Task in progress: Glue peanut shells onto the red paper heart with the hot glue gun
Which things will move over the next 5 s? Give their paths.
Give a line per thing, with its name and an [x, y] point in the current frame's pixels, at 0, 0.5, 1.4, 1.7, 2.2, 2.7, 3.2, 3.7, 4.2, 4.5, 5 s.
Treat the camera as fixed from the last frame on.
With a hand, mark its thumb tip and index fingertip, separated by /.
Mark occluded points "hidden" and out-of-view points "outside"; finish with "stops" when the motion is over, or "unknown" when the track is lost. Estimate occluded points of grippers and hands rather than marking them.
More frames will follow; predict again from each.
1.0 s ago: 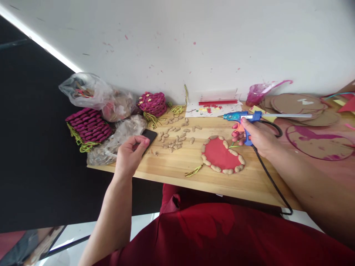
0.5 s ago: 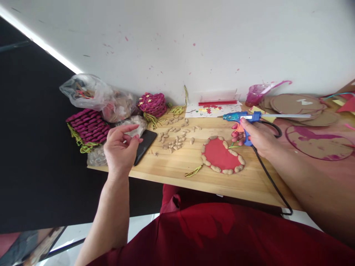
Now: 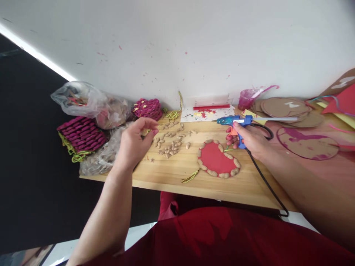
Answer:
peanut shell: [188, 146] [188, 146] [188, 146] [188, 146] [188, 145] [193, 145] [193, 146] [216, 151] stops
left hand: [155, 130]/[156, 127] [170, 124]/[174, 124] [157, 135]/[161, 134] [173, 133]/[176, 132] [188, 144]/[191, 144] [193, 142]/[193, 141] [190, 143]/[193, 145] [215, 147]/[217, 151] [214, 141]/[217, 144] [215, 147]/[218, 150] [212, 148]/[219, 145]

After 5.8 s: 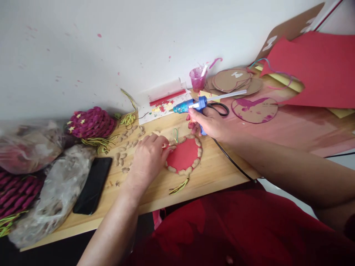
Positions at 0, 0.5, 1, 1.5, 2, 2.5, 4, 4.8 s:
peanut shell: [168, 146] [181, 146] [185, 146] [181, 144] stops
left hand: [169, 147]/[168, 147] [178, 148]/[177, 147] [184, 161]/[188, 152] [188, 173]/[192, 167] [188, 170]/[191, 164] [118, 128]/[122, 126] [170, 147]/[172, 146] [169, 147]/[168, 147]

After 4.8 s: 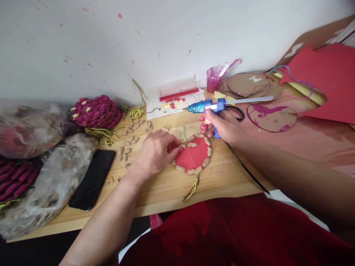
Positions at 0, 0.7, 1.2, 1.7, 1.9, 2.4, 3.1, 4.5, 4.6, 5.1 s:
left hand: [178, 147]/[177, 147] [218, 194]/[230, 195] unknown

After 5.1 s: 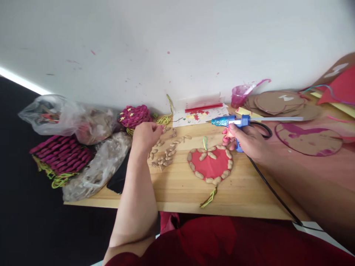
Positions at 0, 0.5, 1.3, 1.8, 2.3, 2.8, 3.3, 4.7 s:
left hand: [163, 126]/[161, 134] [157, 131]/[160, 129] [162, 139]/[166, 136] [146, 149]/[146, 148] [149, 147]/[151, 144] [156, 147]/[155, 143] [155, 145]/[159, 141] [157, 148]/[158, 142]

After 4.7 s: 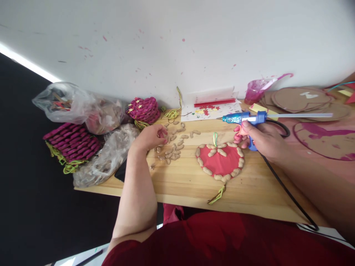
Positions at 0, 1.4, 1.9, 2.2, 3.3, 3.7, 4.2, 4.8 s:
peanut shell: hidden hidden hidden hidden [164, 137] [168, 136] [224, 165] [217, 162]
left hand: [165, 141]/[166, 136] [165, 143]/[169, 139] [168, 142]/[165, 144] [166, 143]/[162, 145] [163, 140]/[165, 138] [168, 138]/[169, 138] [215, 157]/[224, 163] [212, 155]/[217, 161]

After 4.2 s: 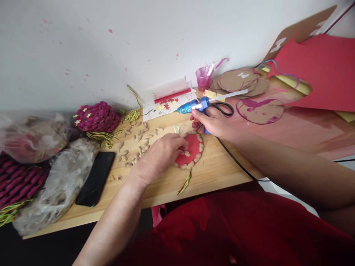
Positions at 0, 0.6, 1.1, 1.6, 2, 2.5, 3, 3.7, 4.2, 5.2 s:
peanut shell: [186, 154] [180, 154] stops
peanut shell: hidden hidden hidden hidden hidden hidden hidden [137, 129] [153, 135] [186, 149]
left hand: [177, 149]/[185, 152] [174, 148]/[180, 153] [173, 149]/[181, 153] [176, 155]/[178, 153] [174, 153]/[179, 150] [145, 135]/[146, 138] [133, 134]/[141, 130] [135, 135]/[138, 129] [153, 137]/[151, 125] [187, 151]/[187, 144]

